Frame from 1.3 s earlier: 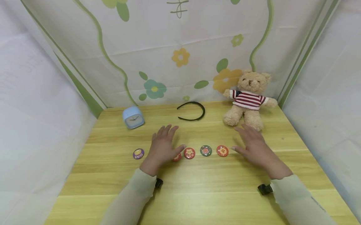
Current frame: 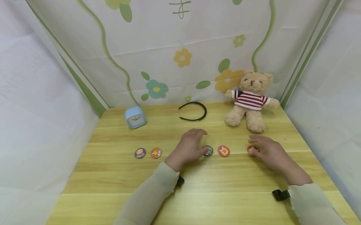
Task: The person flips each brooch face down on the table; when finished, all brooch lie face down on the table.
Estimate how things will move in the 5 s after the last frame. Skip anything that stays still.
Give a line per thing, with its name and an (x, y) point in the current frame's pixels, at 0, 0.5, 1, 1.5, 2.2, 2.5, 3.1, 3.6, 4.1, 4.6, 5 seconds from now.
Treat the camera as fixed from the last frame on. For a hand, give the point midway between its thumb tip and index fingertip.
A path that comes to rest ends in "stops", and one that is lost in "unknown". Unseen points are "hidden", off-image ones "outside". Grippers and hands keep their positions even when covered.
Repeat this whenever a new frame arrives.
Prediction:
left hand: (209, 142) (222, 146) (234, 150) (239, 149) (246, 149) (249, 150) (252, 153) (253, 153) (253, 147) stops
right hand: (251, 148) (253, 150) (255, 152) (255, 154) (256, 155) (256, 155) (256, 156) (256, 154) (257, 146) (258, 150) (257, 151)

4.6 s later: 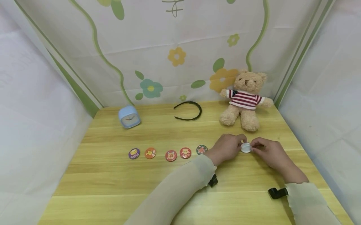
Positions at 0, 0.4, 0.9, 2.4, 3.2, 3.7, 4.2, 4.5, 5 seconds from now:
left hand: (245, 145) (246, 148) (246, 151) (221, 151) (225, 151) (225, 152) (226, 148) stops
right hand: (252, 149) (251, 150) (251, 150) (251, 151) (241, 150) (229, 152) (230, 148) (231, 147) (231, 150)

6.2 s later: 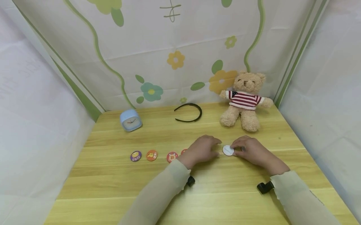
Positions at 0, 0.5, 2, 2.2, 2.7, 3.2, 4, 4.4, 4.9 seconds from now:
left hand: (221, 149) (202, 155) (207, 155) (207, 156) (207, 151) (207, 148) (208, 152) (208, 154) (196, 154)
right hand: (233, 152) (233, 152) (211, 156) (211, 156) (211, 151) (214, 150) (212, 152) stops

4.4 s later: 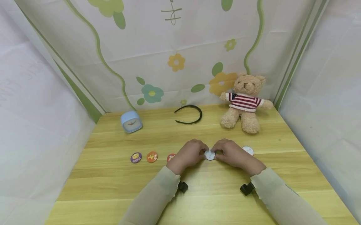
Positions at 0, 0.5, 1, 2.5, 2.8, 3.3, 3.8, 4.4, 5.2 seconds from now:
left hand: (208, 155) (197, 155) (185, 158) (187, 157) (187, 151) (187, 153) (189, 158) (176, 156) (169, 159)
right hand: (213, 156) (213, 156) (213, 156) (190, 158) (191, 152) (192, 153) (192, 157) stops

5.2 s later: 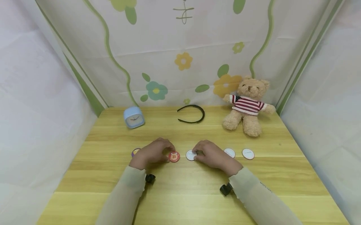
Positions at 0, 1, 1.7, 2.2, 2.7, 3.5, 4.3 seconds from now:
left hand: (171, 157) (171, 157) (173, 150) (175, 154) (174, 156) (153, 154) (154, 155)
right hand: (193, 156) (175, 158) (178, 151) (177, 154) (178, 157) (178, 157) (169, 155)

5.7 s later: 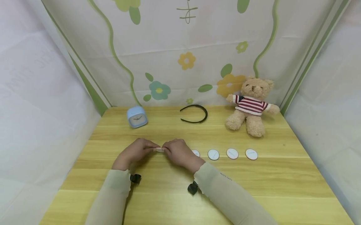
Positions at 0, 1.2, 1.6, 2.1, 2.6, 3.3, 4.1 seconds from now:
left hand: (157, 150) (158, 155) (150, 151) (139, 154) (140, 154) (142, 155) (140, 150)
right hand: (161, 150) (163, 155) (163, 155) (163, 155) (160, 154) (147, 156) (146, 150)

